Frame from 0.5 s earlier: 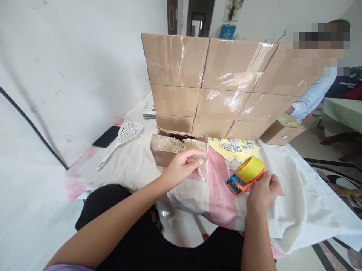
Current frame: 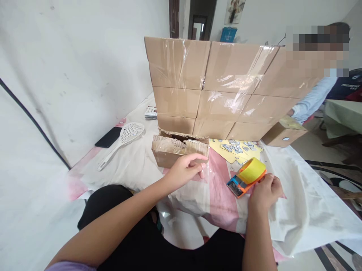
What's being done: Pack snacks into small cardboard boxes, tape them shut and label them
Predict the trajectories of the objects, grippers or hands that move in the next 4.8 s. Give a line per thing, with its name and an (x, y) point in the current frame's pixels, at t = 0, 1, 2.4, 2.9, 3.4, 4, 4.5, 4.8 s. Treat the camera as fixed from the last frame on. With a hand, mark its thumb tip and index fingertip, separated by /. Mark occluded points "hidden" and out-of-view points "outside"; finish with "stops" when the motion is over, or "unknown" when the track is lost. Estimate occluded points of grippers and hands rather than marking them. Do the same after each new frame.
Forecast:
strip of clear tape: (204, 171) (203, 173) (179, 135) (176, 136) (175, 139) (181, 140) stops
left hand: (206, 164)/(208, 161) (208, 169)/(210, 163) (164, 142)/(168, 132) (163, 143)/(170, 138) (167, 145)/(175, 141) (174, 154)/(179, 151) (175, 154)/(178, 146) (176, 152)/(177, 146)

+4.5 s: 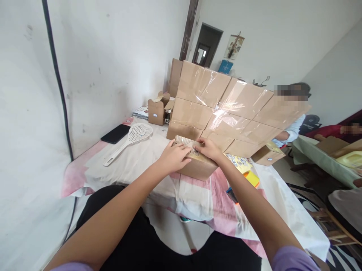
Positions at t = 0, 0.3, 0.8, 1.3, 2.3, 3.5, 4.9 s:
left hand: (190, 159)/(192, 153) (191, 157)/(191, 152) (193, 149)/(190, 156) (194, 145)/(193, 149) (192, 144)/(192, 148) (192, 160)/(191, 160) (179, 137)/(178, 139)
right hand: (194, 147)/(196, 145) (194, 147)/(196, 145) (199, 149)/(199, 146) (199, 162)/(196, 157) (199, 163)/(196, 159) (200, 164)/(196, 159) (241, 164)/(239, 161)

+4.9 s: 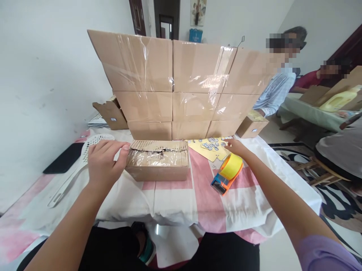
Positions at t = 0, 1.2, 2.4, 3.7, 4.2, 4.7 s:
small cardboard box with torn flaps: (158, 160) (158, 160) (153, 159) (149, 158) (148, 158) hidden
small white label sticker: hidden (204, 141) (194, 157) (186, 160) stops
left hand: (125, 146)/(128, 148) (127, 151)/(132, 152) (132, 143)/(127, 138) (141, 143)/(133, 145) (138, 144)/(133, 146) unknown
right hand: (225, 145)/(223, 142) (206, 145)/(206, 147) (196, 160)/(191, 160) (186, 173)/(181, 159) (185, 176)/(183, 160) (184, 180)/(184, 162)

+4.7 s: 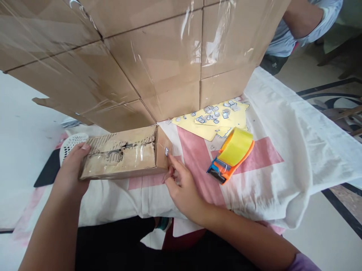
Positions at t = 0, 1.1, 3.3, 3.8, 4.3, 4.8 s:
small cardboard box with torn flaps: hidden (124, 159) (304, 107) (274, 68) stops
right hand: (167, 178)/(166, 153) (152, 189)/(170, 133) (295, 127)/outside (276, 73)/(287, 64) unknown

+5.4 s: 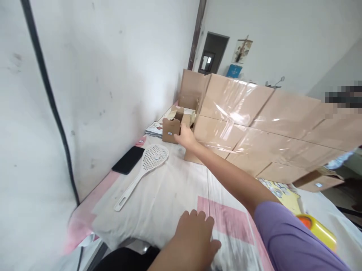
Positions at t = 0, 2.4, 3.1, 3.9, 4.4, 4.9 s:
small cardboard box with notched side flaps: (176, 126) (208, 195) (214, 196) (228, 206) (264, 231) (259, 222)
white snack packet: hidden (159, 114) (223, 161) (255, 195) (286, 229) (286, 229)
left hand: (220, 242)/(213, 227) (151, 121)/(149, 127) (212, 145)/(208, 145) (232, 204)/(222, 203) (256, 249)/(257, 260) (224, 227)/(220, 198)
right hand: (176, 135)/(179, 125) (246, 213)/(241, 198) (256, 205)/(243, 200) (256, 208)/(247, 194) (288, 258)/(296, 235) (283, 243)/(294, 226)

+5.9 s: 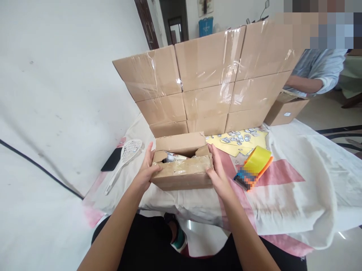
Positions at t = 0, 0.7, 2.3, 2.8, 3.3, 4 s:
orange and blue tape dispenser with yellow tape: (253, 168) (252, 167) (225, 181) (223, 180) (221, 179) (215, 174)
left hand: (160, 167)/(152, 143) (184, 171)/(181, 153) (219, 206)/(220, 182) (221, 212)/(219, 184) (221, 208)/(220, 190) (218, 203)/(224, 198)
right hand: (205, 165)/(213, 144) (258, 155)/(259, 156) (240, 170)/(233, 158) unknown

